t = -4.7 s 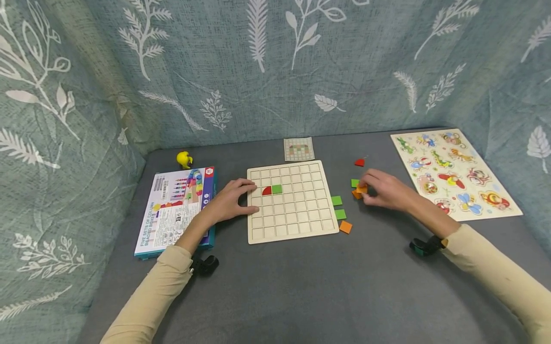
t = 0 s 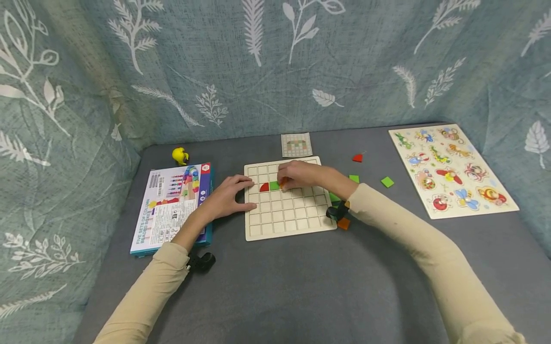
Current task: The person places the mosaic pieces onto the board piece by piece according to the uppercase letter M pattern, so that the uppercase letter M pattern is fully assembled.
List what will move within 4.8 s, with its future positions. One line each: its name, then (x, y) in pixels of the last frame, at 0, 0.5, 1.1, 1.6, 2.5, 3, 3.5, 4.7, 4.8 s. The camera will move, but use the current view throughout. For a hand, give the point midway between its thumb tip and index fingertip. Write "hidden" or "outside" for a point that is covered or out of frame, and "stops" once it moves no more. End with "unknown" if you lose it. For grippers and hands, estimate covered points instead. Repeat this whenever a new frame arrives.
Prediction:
right hand: (271, 188) (273, 189) (272, 190) (303, 201) (365, 182) (369, 183) (367, 187) stops

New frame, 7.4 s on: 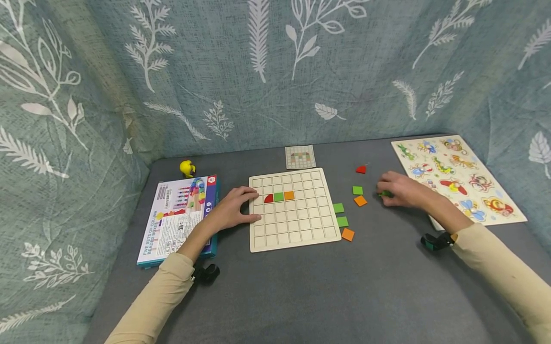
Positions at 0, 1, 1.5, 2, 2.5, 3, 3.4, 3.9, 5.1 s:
green square tile: (382, 193) (366, 192) (359, 190) (353, 187) (345, 188) (340, 188) (331, 189) (318, 193) (303, 195)
right hand: (367, 196) (351, 195) (345, 192) (338, 188) (335, 192) (330, 194) (320, 194) (306, 197) (290, 199)

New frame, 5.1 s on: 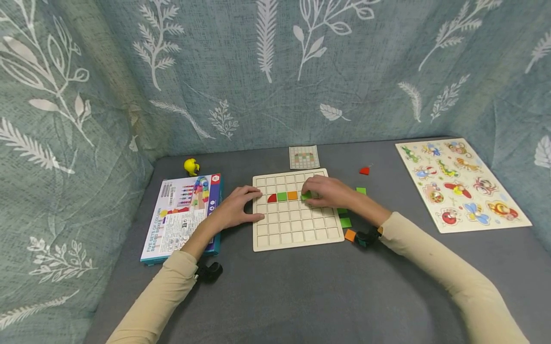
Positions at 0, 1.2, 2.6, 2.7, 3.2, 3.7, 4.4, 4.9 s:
right hand: (293, 199) (289, 199) (288, 198) (288, 198) (299, 191) (331, 172) (337, 170) (343, 170)

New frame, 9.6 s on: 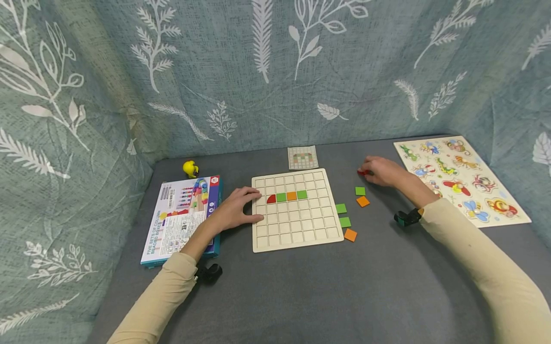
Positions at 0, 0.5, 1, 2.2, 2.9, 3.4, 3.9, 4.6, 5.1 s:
red quarter-circle tile: (362, 172) (362, 172) (362, 172) (363, 172) (361, 173) (361, 174) (354, 174) (338, 187) (333, 190)
right hand: (349, 176) (348, 176) (348, 176) (348, 176) (348, 176) (348, 177) (339, 177) (322, 191) (316, 193)

